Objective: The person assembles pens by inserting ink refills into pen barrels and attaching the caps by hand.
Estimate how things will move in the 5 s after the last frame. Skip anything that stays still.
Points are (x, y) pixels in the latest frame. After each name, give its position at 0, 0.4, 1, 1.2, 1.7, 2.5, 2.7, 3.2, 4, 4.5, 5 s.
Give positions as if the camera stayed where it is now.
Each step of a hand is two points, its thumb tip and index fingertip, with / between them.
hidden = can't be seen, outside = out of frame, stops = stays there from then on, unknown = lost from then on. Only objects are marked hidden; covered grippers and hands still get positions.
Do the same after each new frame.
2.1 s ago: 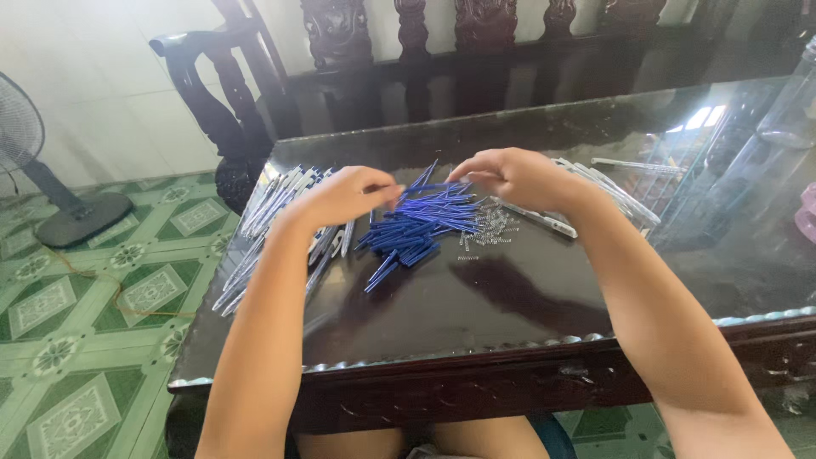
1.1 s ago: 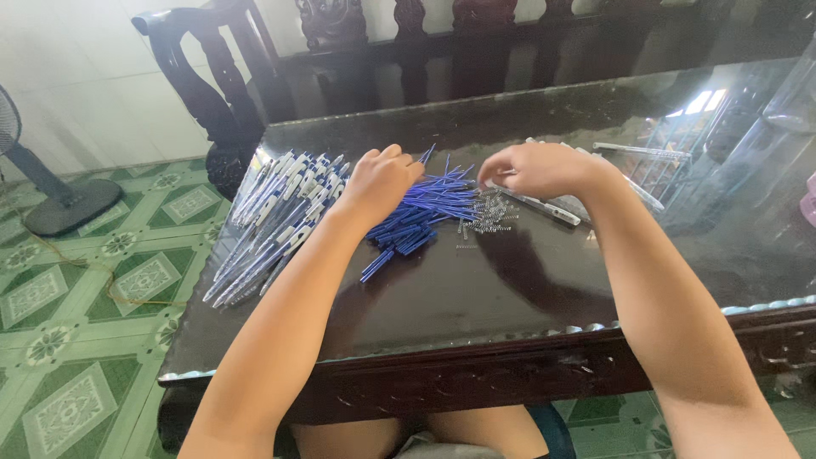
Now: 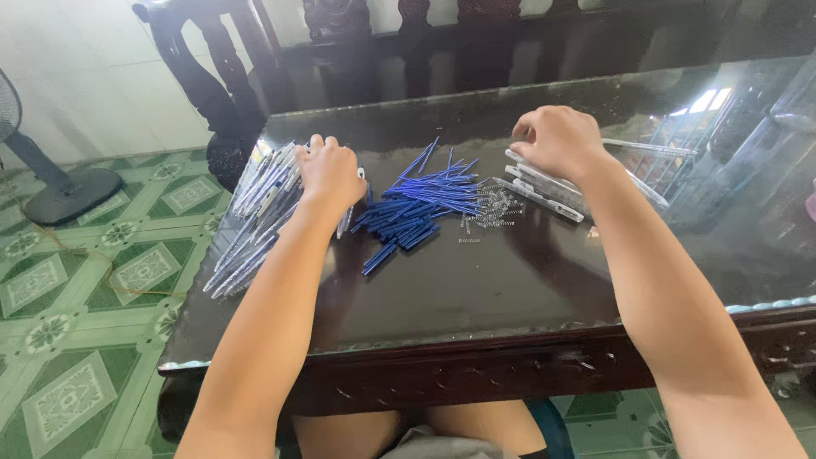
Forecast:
clear pen barrel with white clip: hidden (398, 144) (470, 160) (480, 169) (507, 162) (552, 161) (552, 157) (556, 162) hidden hidden hidden
clear pen barrel with white clip: hidden hidden hidden hidden hidden hidden hidden hidden (442, 151) (469, 158) (477, 181)
left hand: (359, 181)/(344, 168) (400, 127)/(390, 97) (435, 159)/(422, 175) (432, 177)/(420, 204) (384, 191)/(385, 196) (420, 171)/(419, 173) (390, 175)/(381, 164) (369, 184)/(356, 182) (436, 177)/(425, 161) (436, 154)/(425, 158) (432, 192)/(423, 193)
right hand: (517, 149)/(516, 138) (448, 150)/(449, 122) (451, 158)/(442, 157) (443, 176)/(423, 171) (477, 171)/(452, 174) (516, 173)/(489, 175) (520, 187)/(501, 185) (537, 163)/(528, 151) (433, 162)/(432, 170) (452, 152)/(453, 169) (451, 188)/(470, 196)

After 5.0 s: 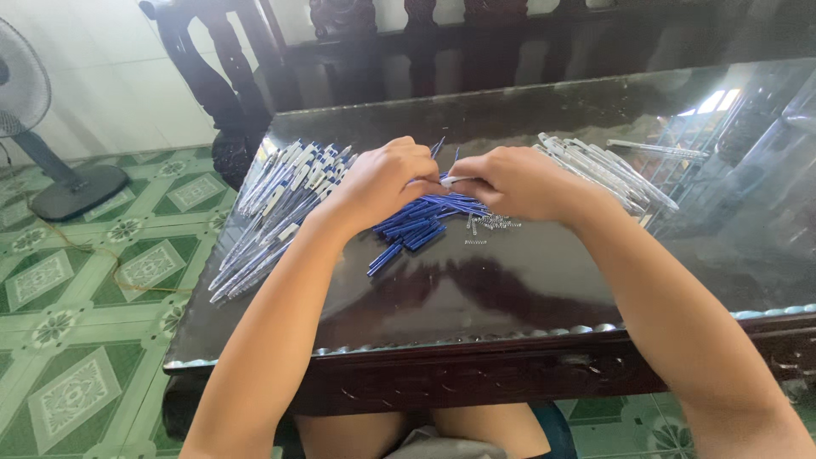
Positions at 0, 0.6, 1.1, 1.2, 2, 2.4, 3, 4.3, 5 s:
clear pen barrel with white clip: (482, 180) (509, 156) (521, 155) (510, 152) (565, 156) (561, 163) (560, 171) hidden hidden
clear pen barrel with white clip: hidden hidden hidden hidden hidden hidden hidden (471, 166) (494, 170)
left hand: (436, 191)/(428, 191) (400, 173)/(395, 192) (429, 190)/(422, 179) (449, 195)/(447, 185) (399, 151)/(396, 135) (341, 214)/(335, 209) (322, 204)/(317, 197) (437, 163)/(419, 190) (425, 184)/(421, 196)
right hand: (456, 186)/(474, 195) (470, 165)/(443, 160) (487, 178)/(471, 170) (480, 184)/(465, 177) (534, 185)/(512, 177) (539, 160)/(534, 152) (525, 159)/(526, 147) (445, 173)/(428, 164) (462, 177)/(438, 174)

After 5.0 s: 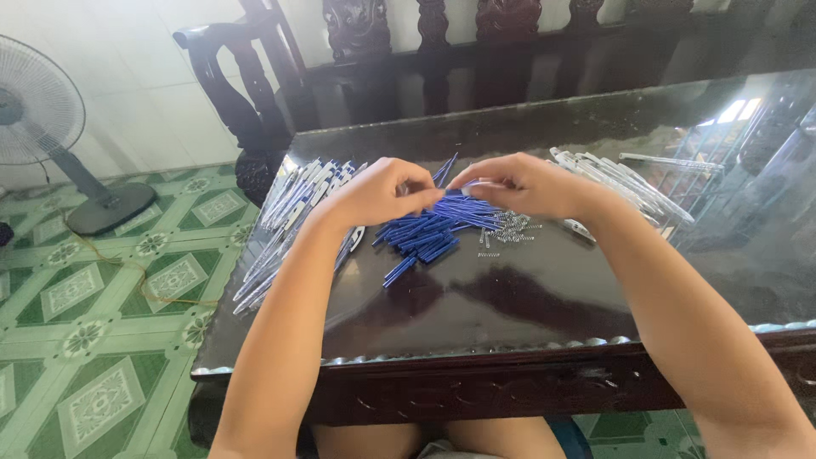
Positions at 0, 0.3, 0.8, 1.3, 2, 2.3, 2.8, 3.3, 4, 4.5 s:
clear pen barrel with white clip: (504, 184) (515, 183) (557, 170) (578, 173) (575, 172) (572, 182) hidden hidden hidden hidden
clear pen barrel with white clip: hidden hidden hidden hidden hidden hidden (414, 185) (461, 168) (485, 176) (551, 159)
left hand: (436, 198)/(433, 209) (437, 207)/(442, 210) (418, 233)/(403, 224) (436, 184)/(432, 190) (353, 256)/(344, 240) (358, 234)/(342, 218) (421, 199)/(408, 187) (437, 158)/(436, 171) (446, 175)/(436, 199) (411, 205)/(406, 211)
right hand: (472, 191)/(449, 188) (466, 199)/(455, 193) (516, 179)/(498, 177) (532, 185)/(514, 185) (550, 180)/(543, 170) (550, 178)/(555, 163) (465, 175)/(468, 164) (458, 155)/(451, 185) (456, 190)/(455, 180) (505, 169)/(491, 157)

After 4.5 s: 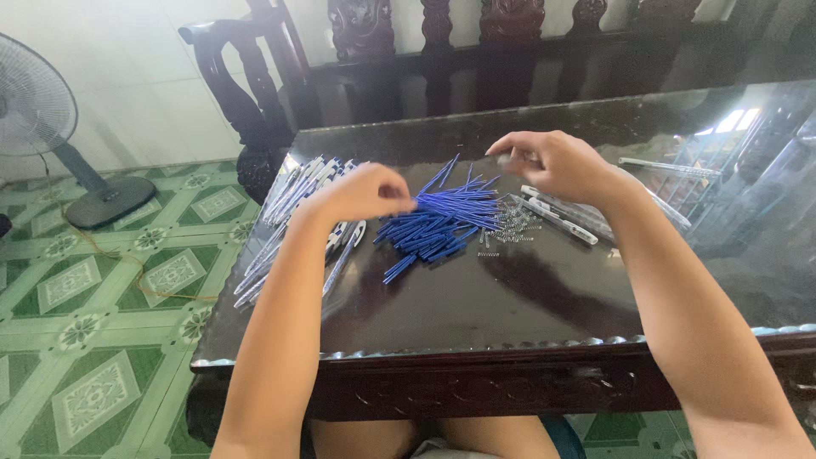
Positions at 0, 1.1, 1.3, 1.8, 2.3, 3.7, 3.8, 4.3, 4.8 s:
clear pen barrel with white clip: (551, 163) (579, 163) (579, 183) (573, 189) hidden hidden hidden hidden hidden
clear pen barrel with white clip: hidden hidden hidden hidden (410, 190) (532, 173) (532, 175) (569, 186) (576, 184)
left hand: (413, 205)/(408, 211) (404, 177)/(397, 174) (372, 230)/(359, 226) (371, 237)/(357, 220) (418, 189)/(408, 174) (409, 228)/(397, 218) (438, 218)/(410, 195) (421, 189)/(419, 196) (363, 213)/(360, 209)
right hand: (506, 172)/(493, 160) (543, 191)/(530, 188) (546, 188)/(535, 180) (535, 193)/(540, 163) (437, 210)/(432, 176) (507, 182)/(472, 179) (507, 184)/(471, 182) (541, 199)/(512, 199) (561, 185)/(545, 183)

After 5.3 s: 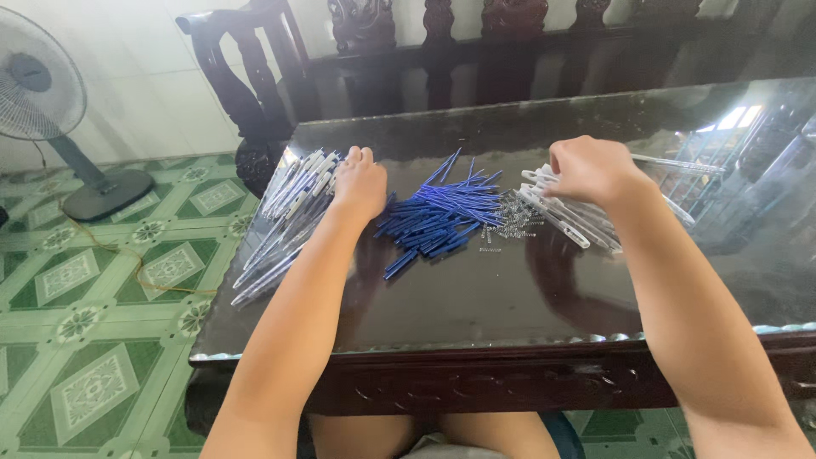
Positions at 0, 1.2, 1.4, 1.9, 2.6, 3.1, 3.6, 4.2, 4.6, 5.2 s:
clear pen barrel with white clip: hidden (417, 167) (467, 165) (499, 168) (547, 160) (521, 177) (574, 170) (577, 185) (576, 190) hidden
left hand: (380, 189)/(373, 179) (420, 126)/(414, 79) (452, 141)/(452, 106) (463, 165)/(436, 188) (410, 213)/(405, 211) (470, 199)/(469, 200) (398, 174)/(390, 170) (379, 201)/(368, 184) (373, 192)/(371, 181) (382, 161)/(370, 158)
right hand: (545, 193)/(561, 175) (462, 189)/(448, 162) (466, 162)/(442, 170) (473, 168)/(468, 173) (526, 177)/(485, 173) (499, 189)/(465, 193) (545, 195)/(518, 195) (552, 193)/(559, 177) (539, 183)/(551, 168) (509, 176)/(510, 160)

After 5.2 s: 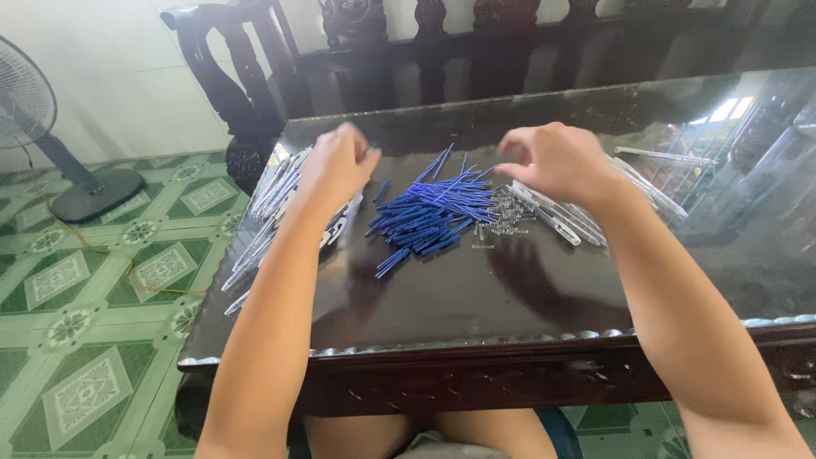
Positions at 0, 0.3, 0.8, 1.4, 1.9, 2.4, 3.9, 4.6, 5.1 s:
clear pen barrel with white clip: (347, 179) (455, 159) (493, 170) (549, 149) (546, 177) (574, 166) hidden hidden hidden
clear pen barrel with white clip: hidden hidden hidden hidden hidden hidden (458, 152) (511, 173) (528, 167)
left hand: (374, 157)/(361, 155) (446, 141)/(445, 110) (455, 169)/(447, 179) (399, 206)/(387, 210) (450, 184)/(446, 189) (365, 181)/(354, 182) (434, 141)/(441, 107) (416, 180)/(409, 202) (439, 194)/(422, 183)
right hand: (502, 172)/(504, 156) (450, 162)/(438, 180) (466, 178)/(472, 187) (510, 157)/(492, 151) (497, 186)/(480, 186) (536, 194)/(523, 183) (461, 153)/(441, 166) (474, 177)/(446, 173) (485, 174)/(466, 170)

